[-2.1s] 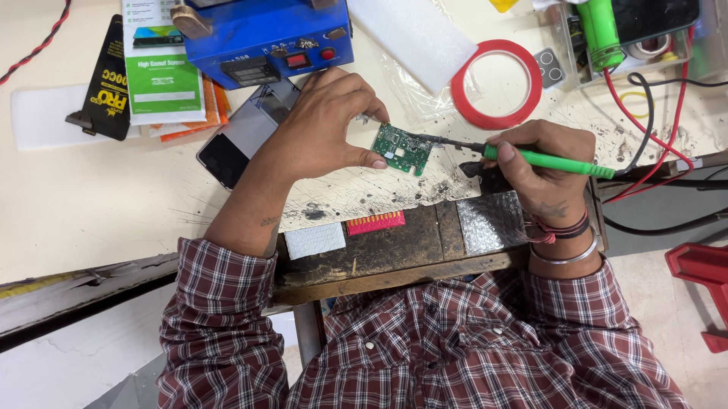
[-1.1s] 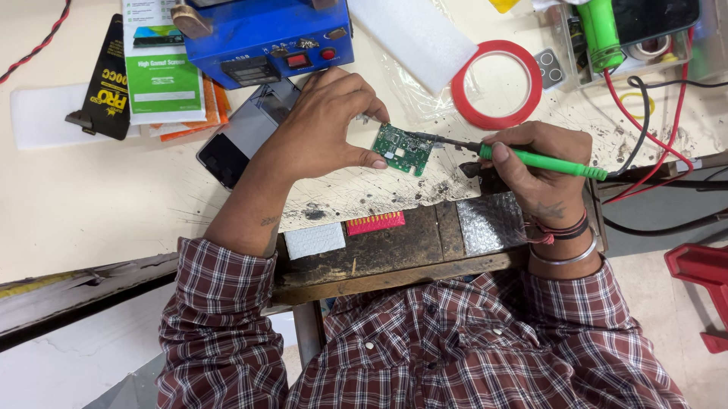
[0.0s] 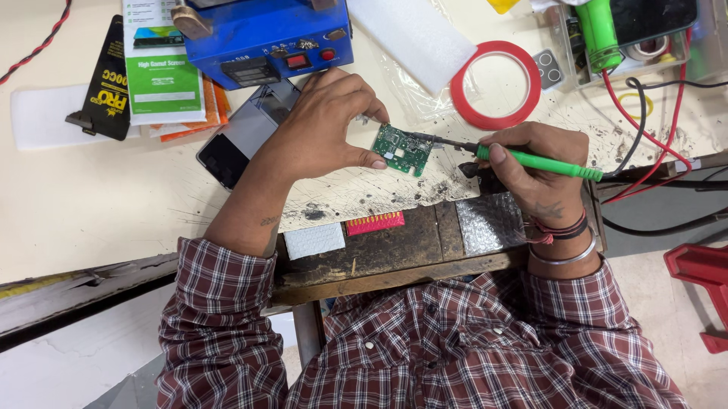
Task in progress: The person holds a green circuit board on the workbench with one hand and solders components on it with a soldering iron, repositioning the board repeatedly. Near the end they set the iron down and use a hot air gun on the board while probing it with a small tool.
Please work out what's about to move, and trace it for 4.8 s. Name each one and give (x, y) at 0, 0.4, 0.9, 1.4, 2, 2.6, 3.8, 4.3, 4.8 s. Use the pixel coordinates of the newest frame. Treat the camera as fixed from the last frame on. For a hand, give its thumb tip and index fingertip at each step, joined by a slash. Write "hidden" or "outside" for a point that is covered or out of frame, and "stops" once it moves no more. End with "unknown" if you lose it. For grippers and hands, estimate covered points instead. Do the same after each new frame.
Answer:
green-handled soldering iron: (512, 157) (516, 159) (515, 160) (514, 160) (514, 159) (510, 160) (555, 161) (589, 178) (569, 152)
right hand: (492, 143)/(491, 143) (494, 141)/(493, 143) (494, 143)/(492, 144) (492, 145)/(492, 145) (495, 144)/(493, 144) (491, 146)/(491, 146) (547, 159)/(557, 150) (587, 181)/(594, 176) (566, 145)/(559, 144)

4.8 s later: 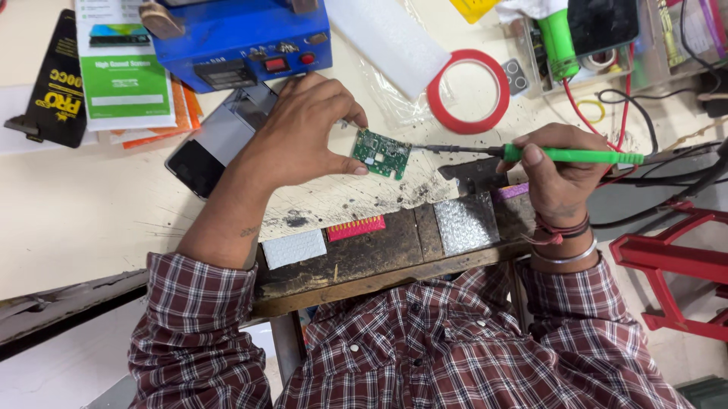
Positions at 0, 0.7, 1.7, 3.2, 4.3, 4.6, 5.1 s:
green-handled soldering iron: (533, 153) (511, 107) (495, 105) (505, 165) stops
small green circuit board: (381, 153) (384, 139) (376, 136) (385, 163) stops
left hand: (361, 177)/(360, 127) (364, 160)/(364, 115) (354, 160)/(356, 107) (364, 193)/(363, 140) stops
right hand: (531, 147)/(524, 146) (512, 93)/(506, 103) (489, 98)/(486, 99) (493, 153)/(500, 157) (492, 156)/(499, 162) stops

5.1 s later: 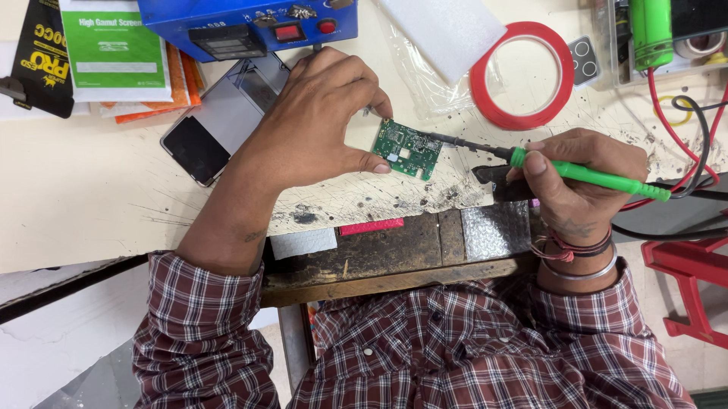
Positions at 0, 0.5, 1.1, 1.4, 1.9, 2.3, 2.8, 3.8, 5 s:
right hand: (534, 152)/(539, 161) (528, 153)/(536, 163) (526, 154)/(535, 161) (529, 152)/(535, 160) (526, 151)/(533, 159) (522, 154)/(532, 159) (520, 154)/(528, 159) (518, 150)/(526, 154) (526, 149)/(533, 157)

